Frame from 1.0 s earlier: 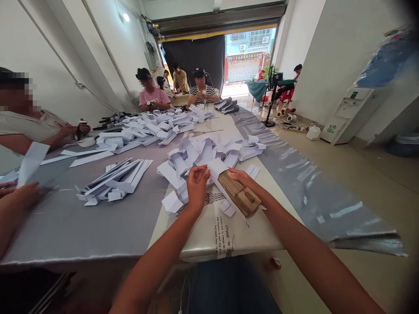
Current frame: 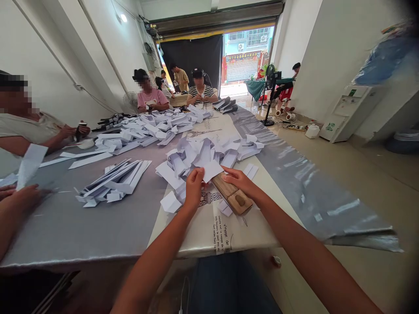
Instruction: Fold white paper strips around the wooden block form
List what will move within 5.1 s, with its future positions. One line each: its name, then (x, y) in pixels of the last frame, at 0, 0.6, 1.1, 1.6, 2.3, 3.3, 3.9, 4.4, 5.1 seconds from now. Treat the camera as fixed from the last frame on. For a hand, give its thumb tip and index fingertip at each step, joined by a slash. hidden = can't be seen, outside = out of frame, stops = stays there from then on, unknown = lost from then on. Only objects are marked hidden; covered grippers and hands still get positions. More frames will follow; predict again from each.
wooden block form: (232, 192) (233, 192) (231, 195) (219, 202) (226, 211) (218, 216) (201, 216) (213, 176) (201, 168)
white paper strip: (213, 172) (214, 171) (214, 186) (210, 192) (217, 200) (226, 190) (219, 194) (225, 180) (217, 176)
left hand: (202, 169)/(206, 176) (206, 168)/(204, 181) (200, 169)/(221, 169) (200, 170)/(220, 175) (211, 173)/(227, 184) (223, 178)/(235, 197) (222, 180)/(228, 199) (215, 177)/(222, 171) (218, 179)/(219, 181)
right hand: (222, 178)/(217, 167) (223, 175)/(217, 166) (220, 178)/(211, 177) (220, 179)/(218, 171) (216, 175)/(215, 178) (225, 167)/(219, 184) (227, 196)/(211, 183) (242, 168)/(236, 157) (222, 178)/(220, 167)

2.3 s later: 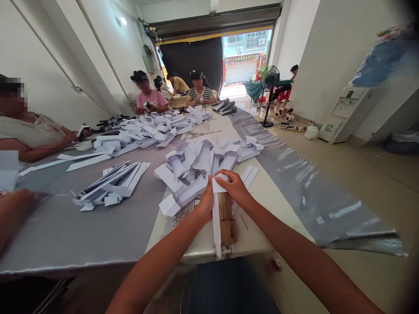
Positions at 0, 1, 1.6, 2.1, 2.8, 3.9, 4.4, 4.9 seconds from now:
wooden block form: (226, 215) (218, 220) (201, 220) (212, 178) (200, 171) (206, 165) (211, 164) (214, 166)
white paper strip: (217, 203) (226, 193) (219, 197) (225, 182) (217, 178) (210, 182) (214, 184) (213, 184)
left hand: (211, 175)/(227, 187) (223, 180)/(236, 200) (221, 182)/(228, 202) (215, 179)/(221, 174) (218, 181)/(219, 183) (205, 172)/(216, 171) (210, 175)/(221, 174) (204, 171)/(223, 174)
right hand: (216, 178)/(214, 180) (225, 170)/(219, 187) (227, 199)/(211, 185) (242, 170)/(236, 159) (222, 181)/(220, 170) (215, 189)/(206, 176) (214, 193)/(207, 177) (224, 184)/(216, 169)

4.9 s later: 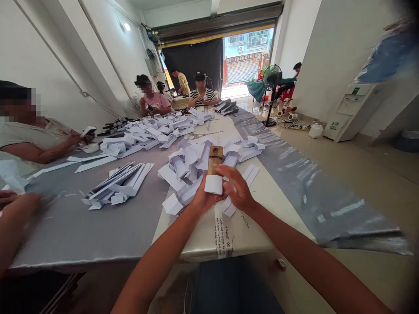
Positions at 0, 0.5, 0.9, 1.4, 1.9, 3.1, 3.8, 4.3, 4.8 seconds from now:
wooden block form: (215, 166) (223, 175) (224, 164) (228, 167) (227, 168) (254, 143) (222, 177) (235, 167) (265, 159)
white paper strip: (213, 183) (208, 190) (214, 176) (215, 178) (214, 177) (220, 155) (210, 157) stops
left hand: (205, 171)/(224, 174) (216, 180)/(229, 192) (197, 169)/(208, 164) (213, 177)/(209, 169) (208, 176)/(206, 167) (219, 173)/(210, 155) (213, 170)/(234, 178) (214, 184)/(217, 183) (217, 198)/(219, 199)
right hand: (224, 183)/(217, 169) (236, 170)/(230, 161) (237, 164)/(241, 154) (244, 164)/(244, 156) (244, 169)/(242, 159) (279, 147)/(274, 146) (245, 159)/(234, 156) (236, 163)/(229, 167) (268, 151)/(256, 152)

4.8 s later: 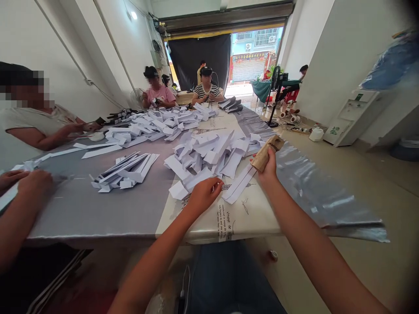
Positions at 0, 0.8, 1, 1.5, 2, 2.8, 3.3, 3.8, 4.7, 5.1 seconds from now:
wooden block form: (266, 154) (270, 161) (268, 162) (266, 162) (246, 169) (244, 169) (251, 165) (237, 163) (227, 157) (226, 161)
white paper strip: (238, 182) (247, 180) (246, 181) (238, 184) (227, 146) (240, 143) (246, 146) (238, 134) (230, 159) (231, 162)
left hand: (222, 185)/(223, 187) (233, 187)/(233, 183) (235, 185)/(235, 184) (239, 186)/(237, 185) (224, 169)/(226, 162) (231, 174)/(231, 160) (241, 174)/(247, 173) (242, 176)/(238, 167) (223, 161)/(230, 163) (220, 160)/(226, 161)
right hand: (270, 146)/(259, 148) (272, 155)/(266, 158) (269, 156)/(264, 159) (268, 158)/(265, 159) (248, 164)/(242, 168) (244, 166)/(242, 164) (254, 159)/(248, 158) (242, 166)/(243, 156) (233, 179)/(229, 164) (232, 181)/(228, 167)

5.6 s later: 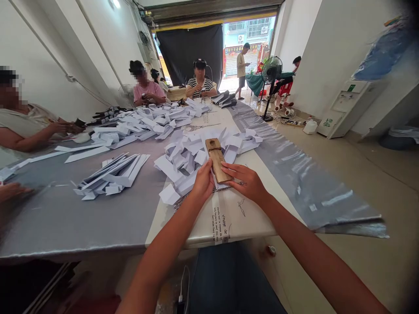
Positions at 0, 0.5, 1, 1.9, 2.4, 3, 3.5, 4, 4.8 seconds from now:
wooden block form: (218, 160) (219, 156) (237, 175) (240, 154) (228, 165) (218, 161) (225, 157) (222, 162) (221, 163)
white paper strip: (217, 167) (207, 149) (243, 147) (214, 161) (217, 172) (206, 151) (219, 166) (213, 163) (211, 163)
left hand: (212, 159)/(218, 158) (214, 158)/(214, 152) (233, 171)/(236, 168) (223, 167)/(215, 160) (213, 166)/(216, 166) (206, 161)/(223, 157) (215, 165)/(223, 163) (211, 165)/(222, 163) (210, 163)/(222, 163)
right hand: (227, 182)/(221, 169) (230, 180)/(222, 171) (243, 163)/(245, 150) (251, 162)/(264, 149) (237, 176)/(237, 160) (226, 188)/(219, 171) (232, 179)/(227, 167) (229, 184)/(221, 176) (229, 184)/(221, 178)

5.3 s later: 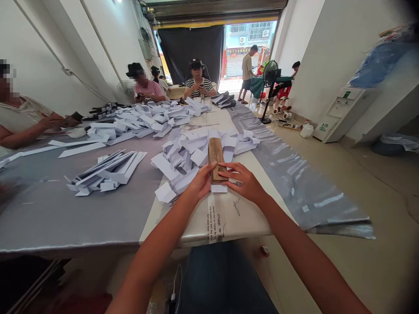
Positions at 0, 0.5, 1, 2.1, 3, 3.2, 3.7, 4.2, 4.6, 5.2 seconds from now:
wooden block form: (217, 161) (213, 157) (217, 157) (220, 163) (212, 153) (220, 145) (225, 150) (226, 150) (229, 149) (223, 149)
white paper strip: (210, 161) (212, 164) (213, 166) (225, 159) (210, 164) (213, 158) (218, 145) (216, 146) (218, 147) (214, 144)
left hand: (216, 164)/(223, 163) (212, 162)/(221, 160) (218, 166)/(223, 163) (219, 166)/(227, 163) (216, 162)/(220, 164) (206, 161)/(218, 155) (222, 167)/(218, 157) (221, 173)/(222, 166) (224, 176)/(227, 168) (212, 165)/(211, 151)
right hand: (225, 182)/(217, 173) (230, 184)/(221, 180) (229, 176)/(235, 178) (241, 170)/(238, 167) (226, 174)/(220, 168) (229, 170)/(228, 163) (226, 169)/(230, 161) (229, 170)/(232, 161) (228, 173)/(235, 160) (223, 176)/(226, 169)

